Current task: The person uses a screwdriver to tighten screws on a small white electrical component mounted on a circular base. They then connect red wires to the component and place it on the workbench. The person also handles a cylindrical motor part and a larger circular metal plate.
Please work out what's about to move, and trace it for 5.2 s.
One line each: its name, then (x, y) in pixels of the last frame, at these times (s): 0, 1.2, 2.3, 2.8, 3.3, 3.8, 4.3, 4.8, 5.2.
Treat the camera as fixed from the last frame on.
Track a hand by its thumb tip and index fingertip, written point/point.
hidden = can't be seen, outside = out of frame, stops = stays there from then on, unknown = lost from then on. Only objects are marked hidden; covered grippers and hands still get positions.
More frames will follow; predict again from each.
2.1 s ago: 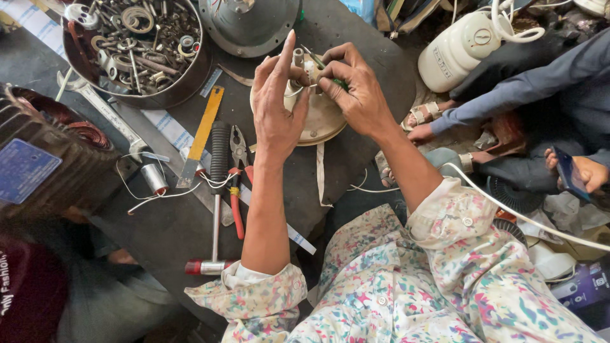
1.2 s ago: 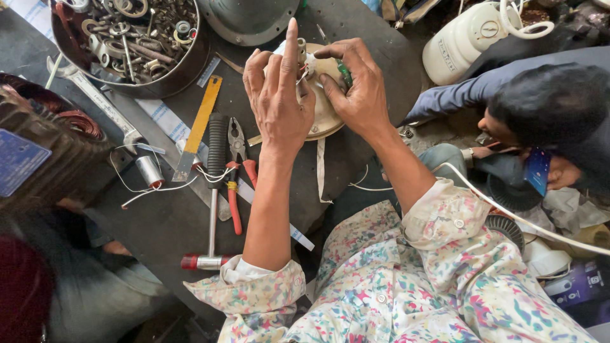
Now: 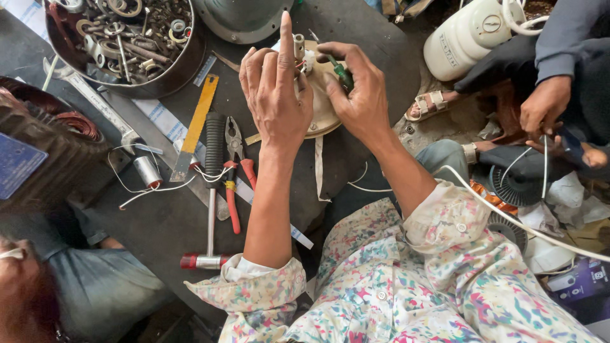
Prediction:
green-handled screwdriver: (338, 69) (342, 94) (336, 98) (330, 97) (325, 85) (325, 83) (340, 96) (335, 90) (331, 84)
left hand: (295, 76)/(282, 21) (287, 83)/(263, 33) (284, 82)/(259, 37) (285, 80)/(262, 38) (290, 79)/(267, 36) (292, 79)/(270, 34) (290, 79)/(268, 38) (280, 76)/(254, 31) (278, 71)/(252, 24)
right hand: (328, 75)/(327, 46) (338, 104)/(342, 94) (334, 104)/(335, 94) (329, 108)/(331, 83) (339, 103)/(330, 88) (342, 98)/(337, 83) (335, 100)/(346, 76) (328, 94)/(341, 68) (322, 86)/(337, 60)

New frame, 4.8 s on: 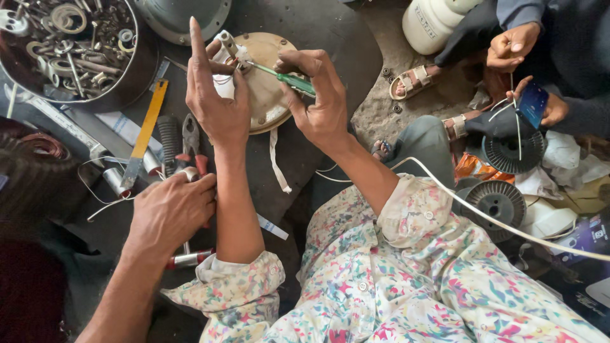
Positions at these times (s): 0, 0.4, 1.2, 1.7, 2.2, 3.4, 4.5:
green-handled screwdriver: (286, 78) (283, 72) (287, 72) (291, 74) (291, 72) (284, 78) (300, 75)
left hand: (235, 70)/(192, 28) (233, 65)/(186, 20) (235, 69)/(188, 19) (241, 71)/(190, 24) (244, 67)/(191, 18) (251, 64)/(210, 12) (258, 67)/(219, 15)
right hand: (282, 83)/(286, 55) (276, 75)/(280, 46) (284, 75)/(288, 45) (288, 77)/(292, 47) (289, 76)/(294, 46) (287, 83)/(282, 68) (300, 79)/(302, 62)

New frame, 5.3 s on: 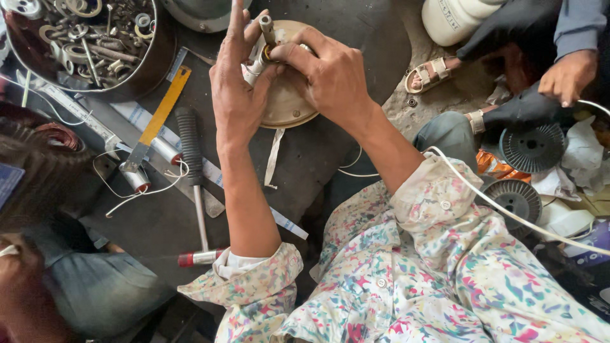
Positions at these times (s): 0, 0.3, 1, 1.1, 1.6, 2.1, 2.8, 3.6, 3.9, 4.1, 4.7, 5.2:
green-handled screwdriver: (305, 48) hidden hidden hidden hidden hidden hidden hidden (360, 55) (369, 58) (335, 62) (336, 59)
left hand: (277, 70)/(236, 7) (282, 65)/(235, 4) (278, 64)/outside (277, 64)/outside (284, 67)/outside (287, 63)/outside (292, 62)/outside (288, 56)/outside (283, 63)/outside (276, 64)/outside (272, 63)/outside (271, 65)/outside
right hand: (281, 69)/(276, 50) (281, 59)/(278, 46) (291, 57)/(280, 44) (290, 59)/(279, 44) (293, 61)/(285, 45) (296, 58)/(287, 44) (298, 56)/(290, 40) (300, 52)/(293, 35) (375, 1)/outside (400, 11)/outside (335, 72)/(341, 60) (336, 66)/(341, 55)

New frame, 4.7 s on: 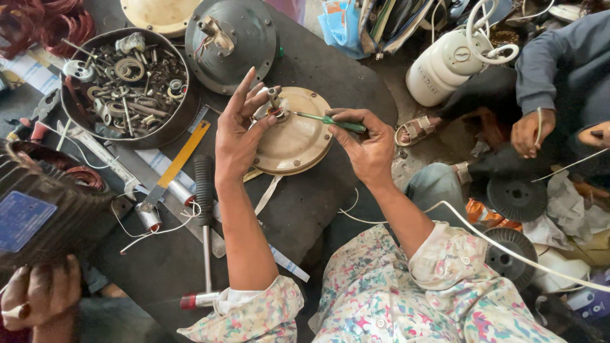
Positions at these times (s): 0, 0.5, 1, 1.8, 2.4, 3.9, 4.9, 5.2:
green-handled screwdriver: (331, 121) (332, 119) (328, 119) (321, 122) (309, 121) (295, 118) (304, 97) (99, 133)
left hand: (277, 120)/(252, 70) (277, 121)/(252, 71) (276, 119)/(251, 72) (274, 121)/(248, 74) (274, 120)/(248, 74) (274, 118)/(249, 73) (282, 104)/(257, 55) (266, 105)/(249, 65)
right hand: (331, 129)/(335, 120) (331, 124)/(336, 116) (329, 123)/(333, 113) (323, 126)/(329, 118) (311, 125)/(321, 119) (312, 132)/(302, 117) (305, 100)/(299, 86) (121, 141)/(53, 21)

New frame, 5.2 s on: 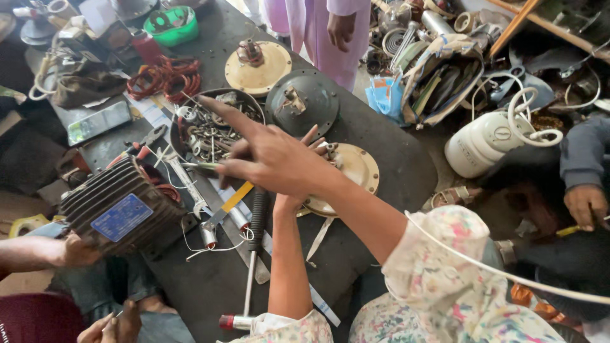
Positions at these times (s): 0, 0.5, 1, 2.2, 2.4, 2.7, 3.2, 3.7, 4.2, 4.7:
green-handled screwdriver: (207, 166) (327, 164) (360, 185) (350, 177) (347, 176) (346, 177) (346, 179) (345, 175) (344, 173) (354, 176)
left hand: (320, 159)/(310, 127) (326, 169)/(315, 131) (323, 170)/(310, 132) (323, 171)/(308, 134) (324, 171)/(309, 134) (323, 172)/(309, 134) (322, 173)/(307, 136) (324, 173)/(311, 135) stops
right hand: (219, 173)/(203, 92) (340, 171)/(328, 156) (361, 192)/(357, 178) (365, 193)/(349, 176) (365, 193)/(349, 177) (364, 192)/(349, 177) (357, 191)/(349, 177) (361, 192)/(346, 175) (364, 187)/(347, 173) (360, 181)/(350, 168)

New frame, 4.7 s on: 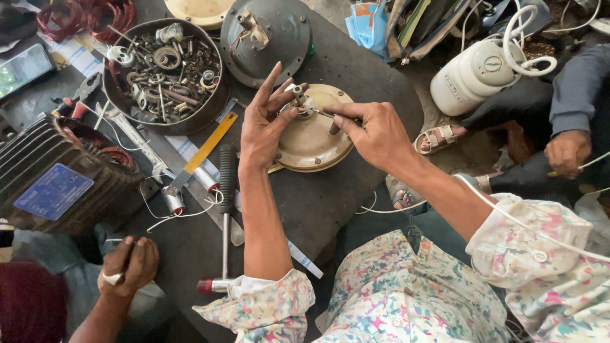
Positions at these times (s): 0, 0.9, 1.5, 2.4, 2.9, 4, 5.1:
green-handled screwdriver: (332, 116) (336, 122) (416, 263) (444, 255) (453, 253) (445, 232) (372, 86)
left hand: (300, 112)/(280, 65) (300, 111)/(275, 64) (286, 103)/(267, 61) (291, 232)/(278, 206) (299, 167)/(261, 152) (257, 120)/(252, 116) (307, 80)/(306, 75)
right hand: (339, 122)/(327, 107) (342, 128)/(333, 117) (411, 269)/(399, 259) (445, 262)/(433, 249) (455, 255)/(444, 241) (442, 225)/(427, 217) (373, 89)/(370, 79)

